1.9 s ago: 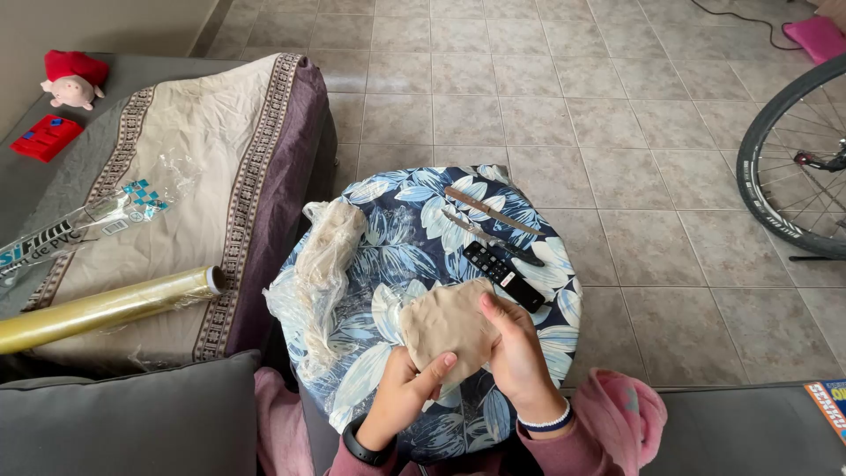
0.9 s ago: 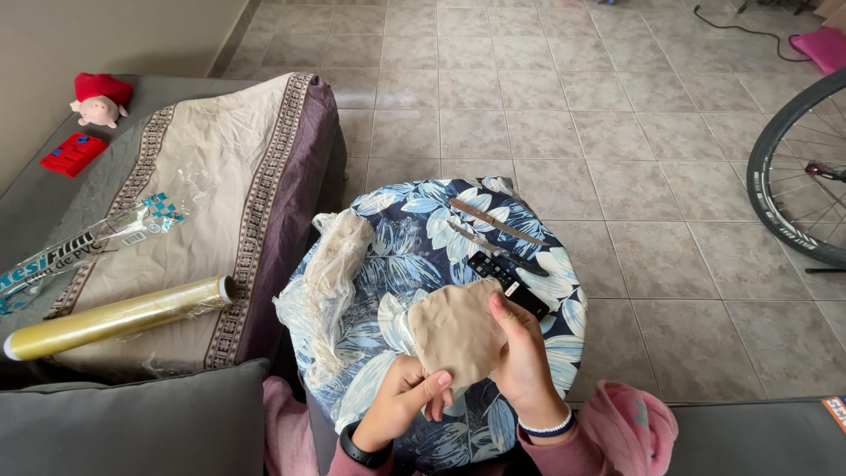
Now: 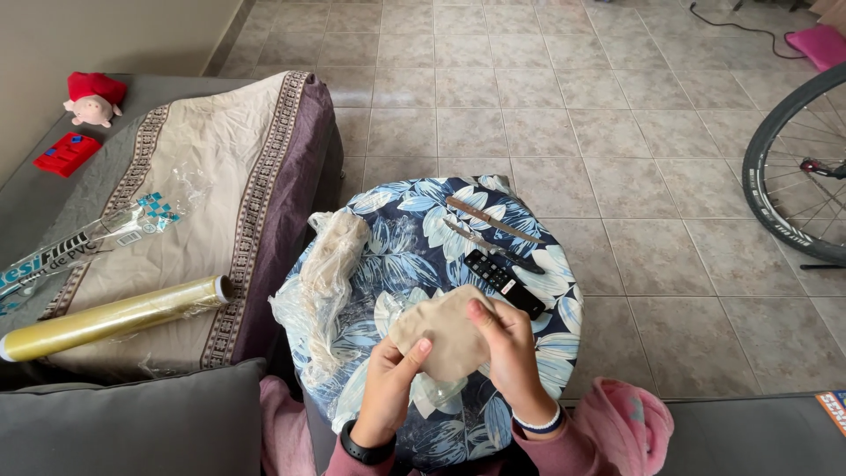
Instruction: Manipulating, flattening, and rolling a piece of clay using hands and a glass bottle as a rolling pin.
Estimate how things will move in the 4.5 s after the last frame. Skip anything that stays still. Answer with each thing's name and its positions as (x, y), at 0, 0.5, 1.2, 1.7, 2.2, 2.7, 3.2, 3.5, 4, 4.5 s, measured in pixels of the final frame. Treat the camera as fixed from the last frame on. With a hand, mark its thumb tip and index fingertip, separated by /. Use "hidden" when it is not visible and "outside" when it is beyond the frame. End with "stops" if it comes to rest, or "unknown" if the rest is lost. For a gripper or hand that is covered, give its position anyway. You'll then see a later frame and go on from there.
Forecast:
beige clay slab: (443, 333) (437, 342) (432, 348) (441, 351) (433, 355) (436, 356) (437, 357) (440, 356) (428, 335) (421, 330)
left hand: (425, 346)/(431, 330) (416, 344)/(425, 337) (415, 345)/(419, 330) (429, 366)/(429, 328) (420, 346)/(409, 352) (426, 347)/(417, 350) (429, 348)/(419, 340) (433, 352)/(419, 331) (421, 346)/(396, 295) (419, 340)/(389, 301)
right hand: (473, 305)/(483, 338) (464, 308)/(460, 329) (444, 325)/(432, 310) (455, 314)/(463, 338) (438, 335)/(437, 324) (439, 330)/(440, 336) (433, 336)/(436, 339) (438, 331)/(450, 344) (455, 319)/(458, 335) (448, 331)/(441, 331)

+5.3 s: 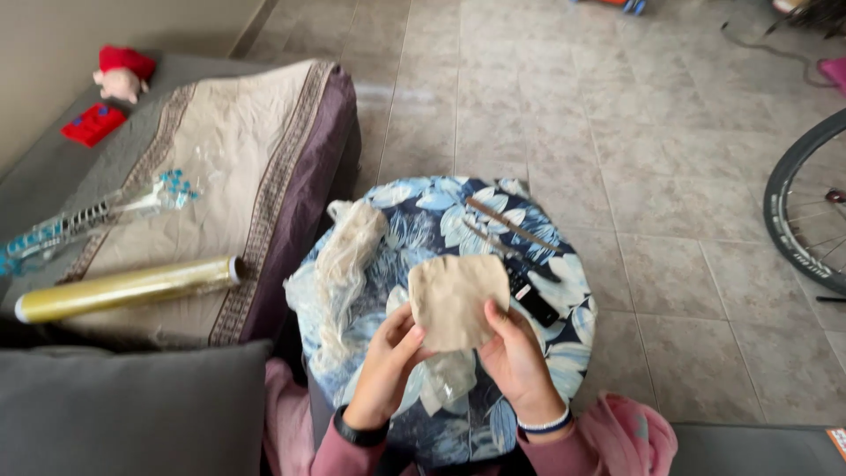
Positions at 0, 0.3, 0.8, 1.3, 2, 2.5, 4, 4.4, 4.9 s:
beige clay slab: (457, 301) (445, 309) (445, 315) (403, 329) (397, 375) (413, 393) (458, 406) (436, 383) (436, 383)
clear glass bottle: (449, 374) (449, 374) (449, 374) (449, 374) (474, 312) (445, 357) (476, 264) (489, 284) (453, 356)
left hand: (420, 329)/(426, 303) (448, 339)/(435, 324) (446, 344)/(422, 317) (398, 363)/(388, 335) (389, 404)/(382, 377) (389, 393)/(408, 370) (436, 418)/(436, 382) (437, 388)/(377, 334) (438, 387)/(411, 331)
right hand: (491, 307)/(473, 294) (463, 336)/(465, 316) (463, 342)/(462, 319) (433, 333)/(457, 287) (463, 362)/(472, 285) (418, 399)/(429, 337) (446, 303)/(479, 232) (497, 284)/(488, 242) (481, 373)/(491, 318)

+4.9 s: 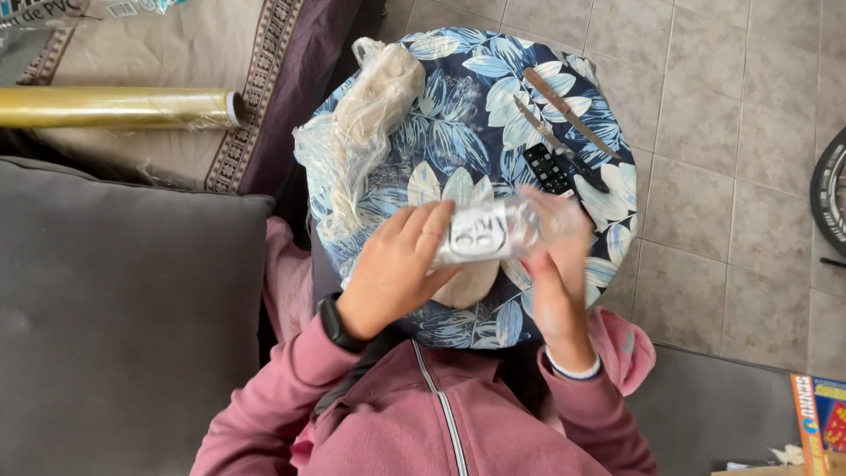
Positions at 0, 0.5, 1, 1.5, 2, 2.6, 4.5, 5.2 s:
clear glass bottle: (496, 229) (498, 242) (499, 269) (500, 301) (484, 280) hidden (477, 194) (552, 156)
left hand: (460, 260)/(450, 193) (540, 244)/(512, 181) (535, 180)/(521, 123) (510, 301)/(508, 247) (475, 238)/(475, 205) (495, 170)/(480, 120) (520, 104)/(507, 93) (457, 252)/(442, 196)
right hand: (533, 251)/(551, 196) (514, 267)/(511, 253) (514, 222)/(524, 192) (471, 314)/(508, 269) (460, 297)/(484, 249) (500, 209)/(509, 159) (522, 131)/(529, 90) (538, 185)/(578, 128)

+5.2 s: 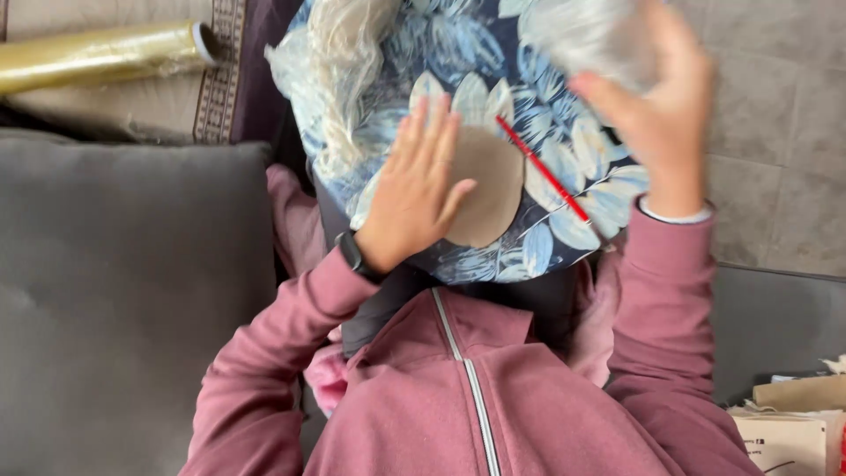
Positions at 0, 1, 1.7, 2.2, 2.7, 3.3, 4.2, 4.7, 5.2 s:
beige clay slab: (478, 185) (478, 185) (478, 185) (478, 185) (478, 185) (478, 185) (478, 185) (478, 185) (473, 164)
clear glass bottle: (595, 37) (470, 149) (473, 140) (473, 142) (467, 223) (527, 155) (513, 179) (601, 157) (610, 158)
left hand: (475, 179)/(452, 112) (497, 54)/outside (509, 43)/(495, 12) (483, 149)/(459, 93) (455, 229)/(453, 178) (536, 89)/(534, 27) (524, 137)/(513, 72) (462, 134)/(450, 80) (470, 124)/(450, 83)
right hand: (573, 83)/outside (492, 107)/(490, 42) (506, 71)/(515, 20) (473, 171)/(494, 124) (460, 237)/(472, 191) (524, 157)/(563, 98) (490, 197)/(525, 136) (587, 200)/(648, 131) (597, 200)/(662, 144)

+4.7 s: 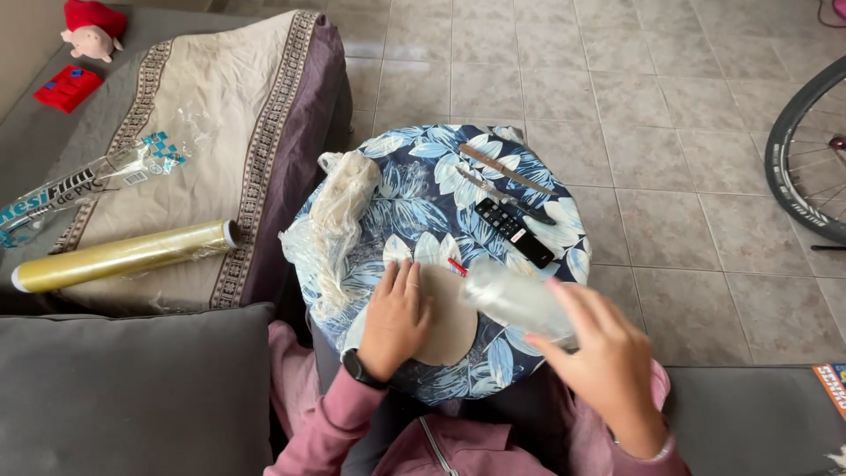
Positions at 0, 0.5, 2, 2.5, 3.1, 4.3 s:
beige clay slab: (439, 315) (438, 319) (439, 332) (403, 383) (377, 326) (424, 308)
clear glass bottle: (526, 301) (534, 301) (468, 261) (424, 273) (464, 243) (482, 305)
left hand: (428, 297)/(413, 260) (435, 287)/(415, 261) (415, 332)/(436, 318) (375, 378)/(392, 356) (363, 324)/(369, 317) (402, 326)/(416, 302)
right hand: (529, 336)/(550, 280) (536, 335)/(565, 286) (490, 282)/(485, 235) (441, 268)/(429, 251) (459, 244)/(476, 206) (496, 289)/(508, 267)

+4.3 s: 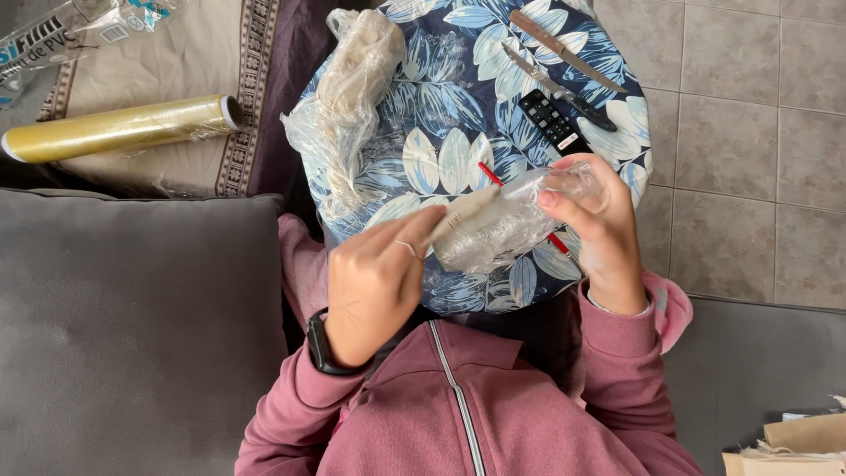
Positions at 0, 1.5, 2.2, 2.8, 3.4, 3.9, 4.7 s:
beige clay slab: (456, 217) (440, 253) (423, 235) (425, 231) (436, 227) (448, 223) (464, 185)
clear glass bottle: (516, 216) (481, 166) (461, 179) (459, 180) (458, 171) (444, 147) (554, 116)
left hand: (423, 233)/(442, 207) (431, 237)/(443, 195) (376, 181)/(444, 169) (389, 172)/(457, 159) (390, 168)/(440, 149) (365, 152)/(441, 133) (444, 184)/(463, 132)
right hand: (538, 198)/(555, 172) (453, 164)/(492, 106) (447, 190)/(485, 118) (434, 195)/(468, 122) (440, 227)/(485, 75) (439, 292)/(484, 181) (517, 224)/(565, 162)

